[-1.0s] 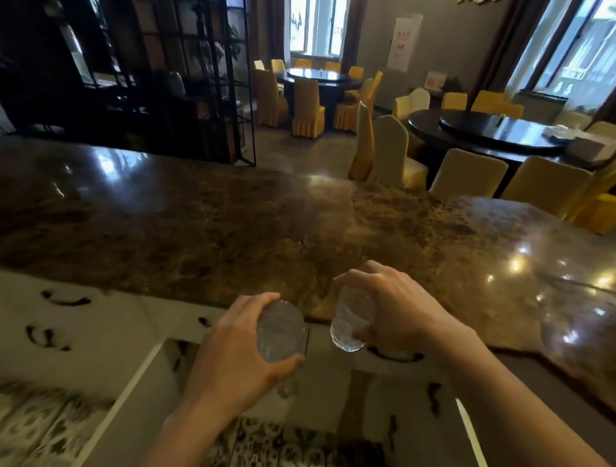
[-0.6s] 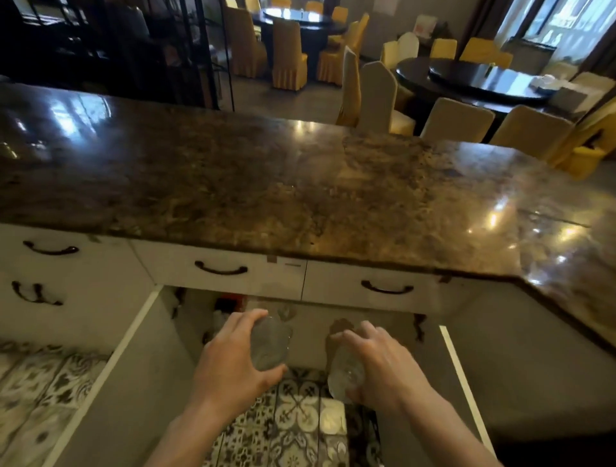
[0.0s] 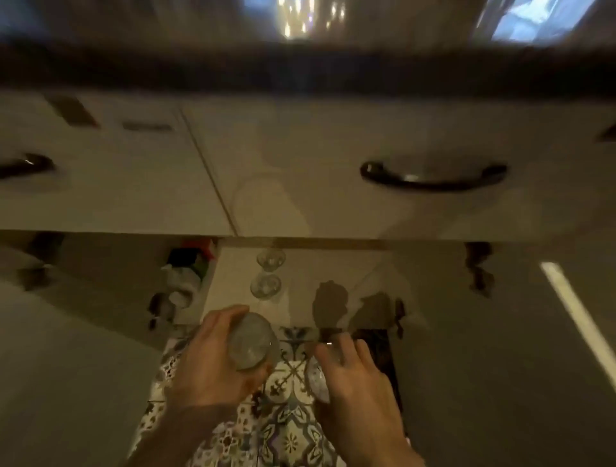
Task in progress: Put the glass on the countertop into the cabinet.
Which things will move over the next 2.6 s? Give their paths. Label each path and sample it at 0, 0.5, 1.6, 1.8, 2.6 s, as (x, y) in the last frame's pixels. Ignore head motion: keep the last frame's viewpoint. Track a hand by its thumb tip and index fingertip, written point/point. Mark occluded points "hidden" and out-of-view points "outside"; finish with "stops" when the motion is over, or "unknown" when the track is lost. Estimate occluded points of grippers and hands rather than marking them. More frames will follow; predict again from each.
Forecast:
clear drinking glass: (251, 341) (290, 282) (301, 252) stops
clear drinking glass: (321, 376) (300, 328) (292, 289) stops
left hand: (269, 373)/(250, 309) (298, 301)/(290, 270) (307, 263)/(301, 239) stops
right hand: (326, 386)/(309, 339) (295, 337)/(299, 305) (293, 290)/(296, 274) (288, 293)/(290, 267) (290, 294)/(288, 268)

